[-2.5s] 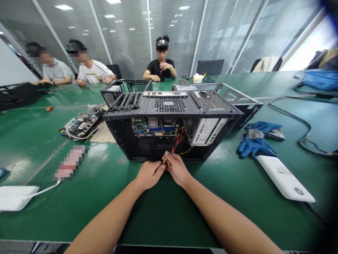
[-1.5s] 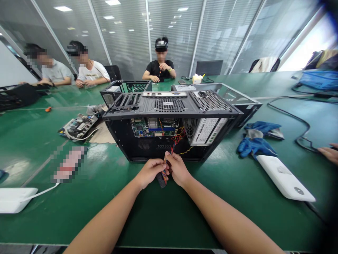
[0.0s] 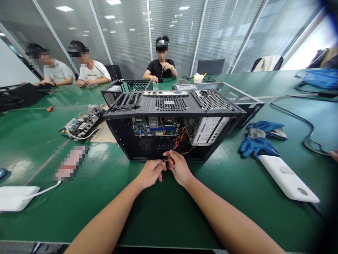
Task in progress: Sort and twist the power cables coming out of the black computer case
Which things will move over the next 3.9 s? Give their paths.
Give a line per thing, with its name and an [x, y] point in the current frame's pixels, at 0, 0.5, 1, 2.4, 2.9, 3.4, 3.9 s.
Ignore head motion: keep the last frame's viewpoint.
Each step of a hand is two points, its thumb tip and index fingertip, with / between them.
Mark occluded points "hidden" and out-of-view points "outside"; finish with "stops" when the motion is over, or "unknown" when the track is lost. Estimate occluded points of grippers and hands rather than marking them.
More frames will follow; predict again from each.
left hand: [165, 163]/[165, 171] [164, 164]/[164, 172] [166, 160]/[169, 170] [168, 159]/[166, 166] [166, 159]/[167, 166] [169, 159]/[170, 167] [170, 161]/[166, 170]

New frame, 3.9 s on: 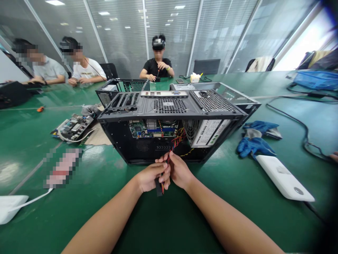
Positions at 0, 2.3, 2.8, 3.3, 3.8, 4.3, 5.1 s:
left hand: [169, 165]/[166, 173] [169, 167]/[166, 175] [167, 168]/[165, 172] [167, 168]/[165, 167] [166, 168]/[163, 165] [165, 168]/[163, 163] [165, 165]/[165, 171]

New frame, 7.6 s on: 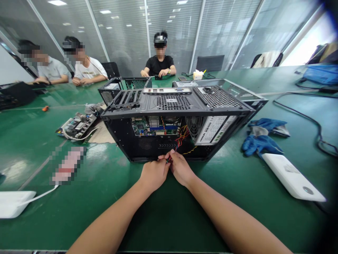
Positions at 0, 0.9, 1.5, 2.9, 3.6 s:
left hand: [167, 164]/[164, 162] [167, 164]/[166, 165] [168, 163]/[167, 169] [168, 164]/[166, 166] [167, 163]/[165, 164]

